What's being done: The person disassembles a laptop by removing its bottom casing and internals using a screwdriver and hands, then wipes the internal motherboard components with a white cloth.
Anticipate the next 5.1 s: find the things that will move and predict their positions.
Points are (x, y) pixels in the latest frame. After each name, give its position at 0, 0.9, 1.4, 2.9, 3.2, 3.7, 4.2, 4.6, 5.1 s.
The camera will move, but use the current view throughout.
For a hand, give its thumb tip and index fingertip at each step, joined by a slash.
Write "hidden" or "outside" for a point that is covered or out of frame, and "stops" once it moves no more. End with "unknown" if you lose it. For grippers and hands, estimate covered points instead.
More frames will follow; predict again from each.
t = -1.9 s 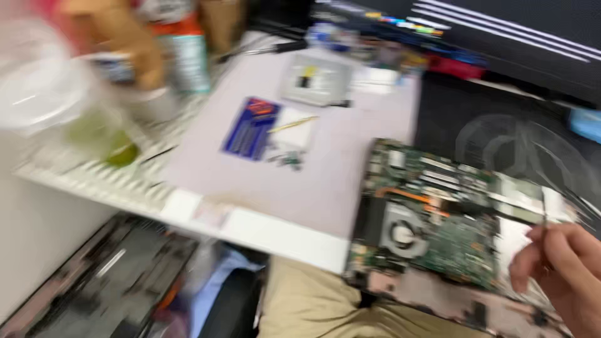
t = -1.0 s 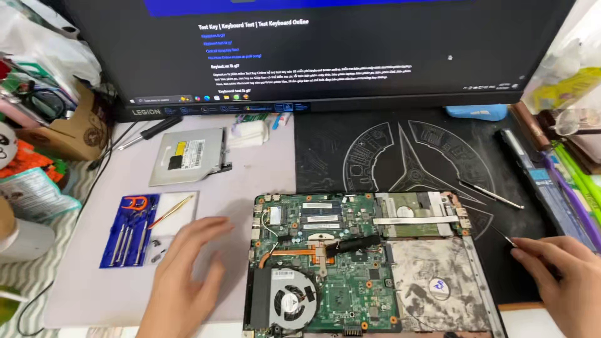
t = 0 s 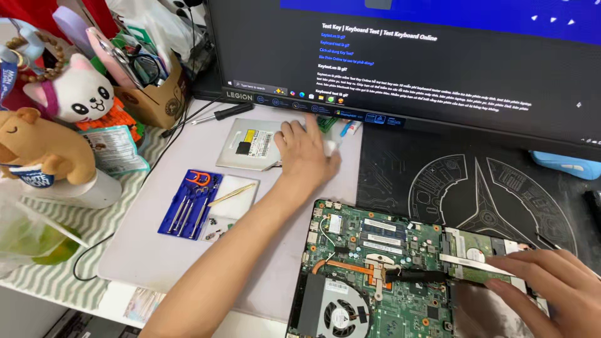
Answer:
white cloth wipe: (330, 147) (326, 168) stops
left hand: (340, 155)/(309, 121) (328, 130)/(309, 105) (310, 138)/(304, 112) (325, 141)/(312, 111) (327, 141)/(313, 109) (324, 145)/(316, 112) (306, 148)/(300, 107) (262, 219)/(259, 223) (307, 225)/(258, 163)
right hand: (490, 283)/(484, 260) (345, 184)/(343, 171) (359, 181)/(356, 166) (328, 115)/(343, 125) (332, 116)/(344, 128) (339, 123)/(351, 137) (357, 162)/(346, 130) (338, 182)/(327, 160) (330, 171)/(333, 171)

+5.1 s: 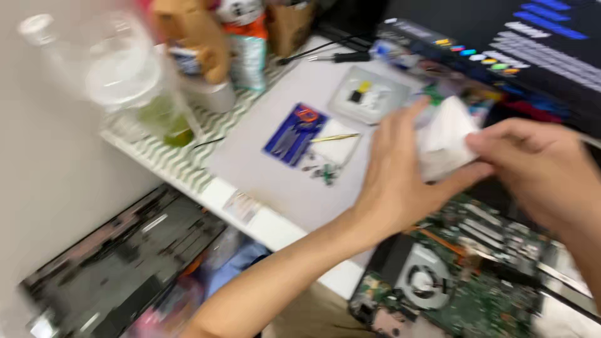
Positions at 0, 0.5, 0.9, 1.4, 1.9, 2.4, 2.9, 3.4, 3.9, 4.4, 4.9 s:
white cloth wipe: (447, 139) (482, 208) (485, 233) (522, 257) (528, 263) (517, 263) (499, 250) (493, 203) (492, 175) (489, 176) (500, 176)
left hand: (480, 178)/(431, 105) (506, 183)/(506, 196) (531, 206)/(500, 164) outside outside outside (574, 232)/(560, 238) (524, 163)/(501, 169) (497, 134)/(476, 124) (485, 171)/(497, 136) (533, 217)/(547, 194)
right hand: (472, 141)/(474, 142) (593, 222)/(582, 229) (599, 266)/(581, 225) outside outside outside outside outside (588, 169)/(577, 160) (543, 190)/(555, 167) (585, 201)/(586, 194)

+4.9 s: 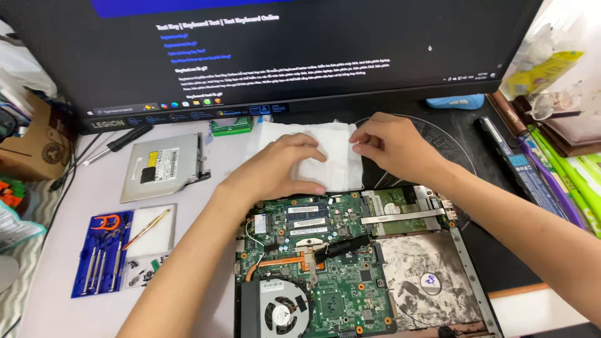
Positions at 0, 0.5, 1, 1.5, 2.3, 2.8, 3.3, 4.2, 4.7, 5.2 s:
white cloth wipe: (315, 155) (321, 157) (319, 156) (316, 154) (327, 155) (325, 161) (310, 159) (280, 156) (286, 160) (295, 174)
left hand: (323, 192)/(325, 165) (322, 173)/(323, 161) (312, 179)/(316, 164) (326, 182)/(326, 174) (334, 181)/(337, 165) (330, 190)/(331, 167) (296, 170)/(298, 163) (240, 157)/(277, 178) (252, 168)/(267, 185) (253, 176)/(255, 147)
right hand: (356, 149)/(353, 144) (361, 160)/(359, 153) (357, 153)/(352, 149) (361, 160)/(358, 157) (491, 212)/(484, 206) (486, 200)/(478, 197) (316, 222)/(312, 199) (285, 221)/(292, 204) (295, 208)/(297, 193) (295, 155)/(294, 140)

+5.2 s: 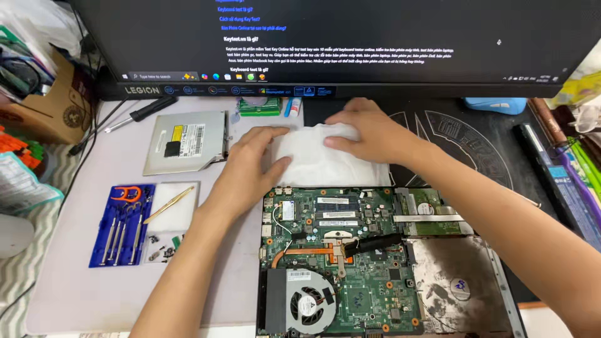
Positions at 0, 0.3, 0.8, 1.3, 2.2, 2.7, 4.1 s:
white cloth wipe: (324, 161) (321, 163) (321, 176) (349, 148) (359, 147) stops
white cloth wipe: (333, 153) (331, 152) (331, 140) (420, 146) (432, 146) (430, 152) (450, 159)
left hand: (284, 159)/(290, 129) (285, 150)/(285, 119) (279, 141)/(262, 104) (348, 168)/(355, 166) (406, 189)/(391, 188) (400, 187)/(389, 186) (334, 164)/(334, 160)
right hand: (327, 141)/(326, 125) (317, 145)/(323, 135) (347, 116)/(349, 109) (426, 148)/(422, 104) (440, 185)/(426, 179) (461, 182)/(423, 156) (537, 255)/(537, 242)

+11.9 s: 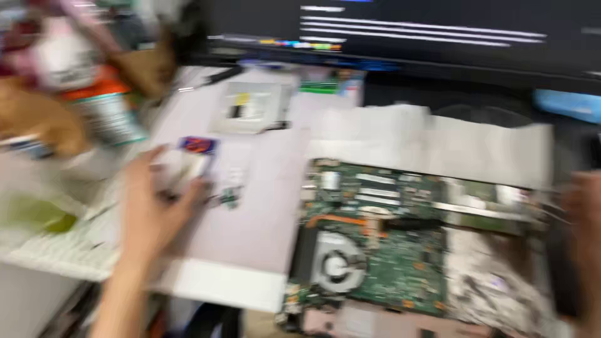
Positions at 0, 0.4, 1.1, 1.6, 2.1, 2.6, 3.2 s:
small silver screwdriver: hidden (560, 176) (503, 162) (389, 209) (188, 196) (155, 179) hidden
white foam pad: (183, 169) (187, 176) (187, 176) (187, 176) (185, 171) (121, 170) (119, 172)
gold tweezers: (182, 171) (186, 174) (186, 174) (186, 174) (190, 174) (129, 156) (127, 159)
left hand: (199, 182)/(166, 147) (319, 170)/(321, 168) (371, 148)/(370, 146) (289, 178)/(289, 177) (181, 177)/(162, 168) (104, 176)/(108, 160) (103, 176)/(110, 166)
right hand: (593, 179)/(584, 187) (540, 175)/(535, 174) (494, 160)/(498, 160) (408, 250)/(389, 232) (215, 194)/(192, 210) (166, 200)/(151, 198) (178, 195)/(168, 200)

